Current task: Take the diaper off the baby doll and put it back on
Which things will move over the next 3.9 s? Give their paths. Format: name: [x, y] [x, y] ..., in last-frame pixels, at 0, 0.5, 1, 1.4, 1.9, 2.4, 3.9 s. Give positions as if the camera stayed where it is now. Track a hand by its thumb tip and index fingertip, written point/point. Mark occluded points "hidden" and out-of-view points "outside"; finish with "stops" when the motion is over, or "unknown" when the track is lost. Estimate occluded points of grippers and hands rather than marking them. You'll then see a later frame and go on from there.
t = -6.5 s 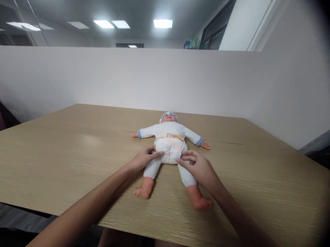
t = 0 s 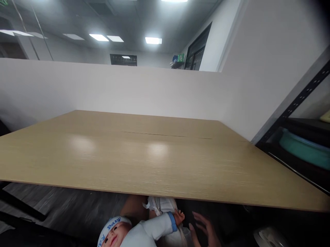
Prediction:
baby doll in white outfit: hidden outside outside [161, 232] [166, 190] [162, 165] [160, 128]

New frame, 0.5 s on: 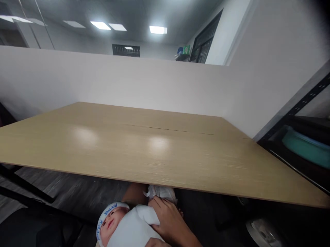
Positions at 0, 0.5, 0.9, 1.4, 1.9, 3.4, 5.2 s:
baby doll in white outfit: [138, 233] [130, 236] [162, 214] [167, 180] [163, 159] [162, 123] [162, 121]
left hand: [123, 222]/[129, 213] [127, 187]/[117, 174] [132, 206]/[129, 183] [139, 168]/[142, 154] [134, 160]/[135, 150] [140, 126]/[137, 119] unknown
right hand: [152, 223]/[148, 210] [143, 228]/[140, 212] [187, 188]/[182, 179] [191, 167]/[190, 165] [189, 162]/[188, 158] [178, 131]/[184, 124] unknown

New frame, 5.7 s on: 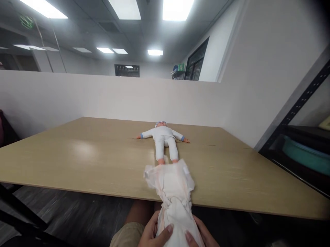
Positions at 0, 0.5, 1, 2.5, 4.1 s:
white diaper with orange print: [173, 204] [175, 208] [175, 218] [168, 198] [163, 156]
left hand: [171, 225]/[175, 212] [168, 228]/[170, 222] [171, 233]/[171, 223] [158, 163]/[175, 160] [169, 123]/[170, 120]

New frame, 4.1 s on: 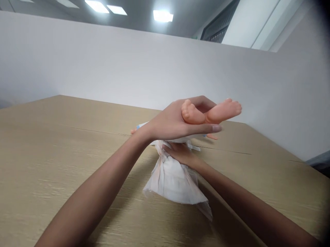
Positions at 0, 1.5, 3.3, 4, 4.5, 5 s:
baby doll in white outfit: [173, 137] [177, 139] [183, 147] stops
white diaper with orange print: [174, 173] [178, 177] [181, 168] [177, 178] [179, 181] [182, 182]
left hand: [220, 128]/[219, 118] [137, 184]/[161, 178] [173, 140]/[166, 143] [208, 172]/[200, 158] [205, 174]/[198, 157] [204, 174]/[200, 148]
right hand: [165, 144]/[162, 136] [211, 189]/[195, 185] unknown

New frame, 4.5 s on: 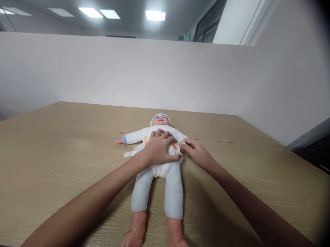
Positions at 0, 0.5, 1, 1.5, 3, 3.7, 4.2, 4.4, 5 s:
white diaper with orange print: [161, 165] [161, 164] [159, 156] [159, 158] [160, 158] [161, 152] stops
left hand: [180, 157]/[177, 145] [177, 156]/[176, 137] [137, 150]/[136, 148] [134, 143]/[128, 149] [146, 178]/[149, 181] [156, 168]/[147, 168] [157, 164]/[148, 168] [156, 165]/[152, 165] [156, 164]/[148, 159]
right hand: [179, 143]/[183, 150] [176, 157]/[170, 143] [168, 150]/[163, 143] [148, 145]/[149, 142] [168, 183]/[167, 185] [164, 172]/[164, 172] [164, 168]/[162, 170] [165, 168]/[163, 169] [164, 166]/[169, 160]

